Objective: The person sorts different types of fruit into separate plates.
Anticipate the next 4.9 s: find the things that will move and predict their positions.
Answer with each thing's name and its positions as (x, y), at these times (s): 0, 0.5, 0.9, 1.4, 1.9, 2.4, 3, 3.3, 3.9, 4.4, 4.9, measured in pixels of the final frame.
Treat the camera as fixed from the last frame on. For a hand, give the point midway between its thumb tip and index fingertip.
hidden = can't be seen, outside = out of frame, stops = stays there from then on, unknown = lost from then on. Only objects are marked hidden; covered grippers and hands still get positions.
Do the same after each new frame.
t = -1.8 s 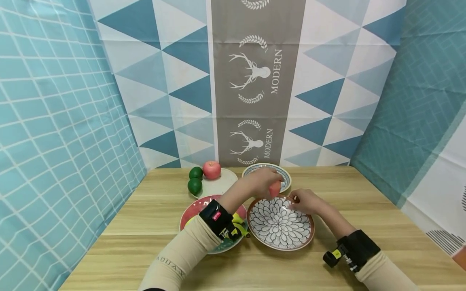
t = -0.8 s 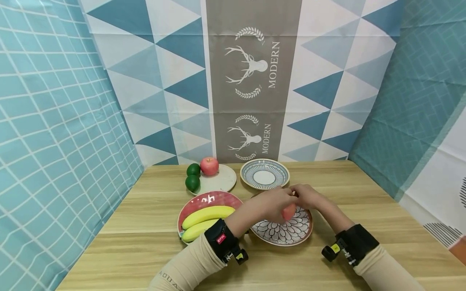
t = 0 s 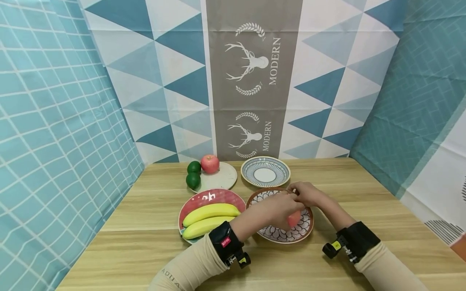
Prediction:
left hand: (292, 222) (293, 222) (295, 224) (284, 212) (269, 191) (255, 169) (235, 157) (227, 153) (214, 155) (211, 158) (211, 159)

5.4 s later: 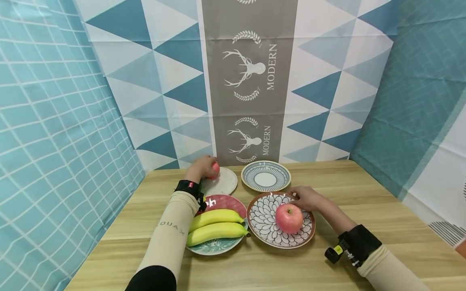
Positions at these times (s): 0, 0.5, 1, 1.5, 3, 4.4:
red apple: (212, 170) (212, 170) (212, 170) (216, 166) (239, 160) (266, 185)
left hand: (213, 167) (214, 169) (214, 169) (216, 168) (240, 164) (268, 190)

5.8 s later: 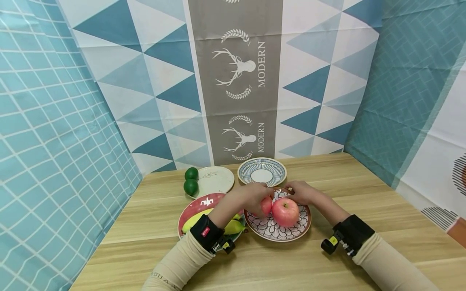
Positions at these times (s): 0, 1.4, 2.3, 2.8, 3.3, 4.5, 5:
left hand: (266, 211) (254, 192) (206, 172) (195, 182) (190, 185) stops
right hand: (282, 199) (281, 199) (282, 199) (281, 198) (281, 199) (281, 171) (280, 169)

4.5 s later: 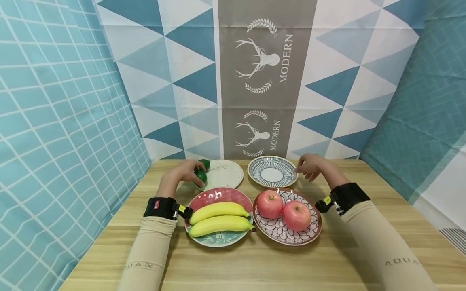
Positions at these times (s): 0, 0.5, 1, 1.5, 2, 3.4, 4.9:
green lime: (200, 177) (201, 177) (200, 177) (199, 175) (209, 164) (258, 164) (281, 178)
left hand: (200, 179) (200, 179) (200, 179) (199, 177) (210, 166) (257, 167) (283, 177)

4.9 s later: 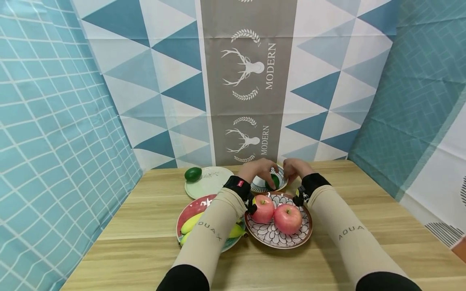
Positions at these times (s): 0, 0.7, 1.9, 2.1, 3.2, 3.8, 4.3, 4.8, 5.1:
green lime: (193, 175) (193, 175) (193, 175) (193, 175) (195, 171) (204, 167) (220, 161) (233, 163) (241, 163)
left hand: (273, 180) (253, 174) (210, 169) (202, 170) (194, 174) (203, 170) (219, 165) (233, 166) (240, 166)

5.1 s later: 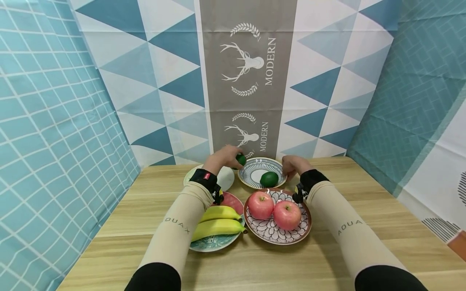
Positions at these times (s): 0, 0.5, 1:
green lime: (240, 160) (249, 164) (252, 168)
left hand: (239, 163) (248, 166) (253, 171)

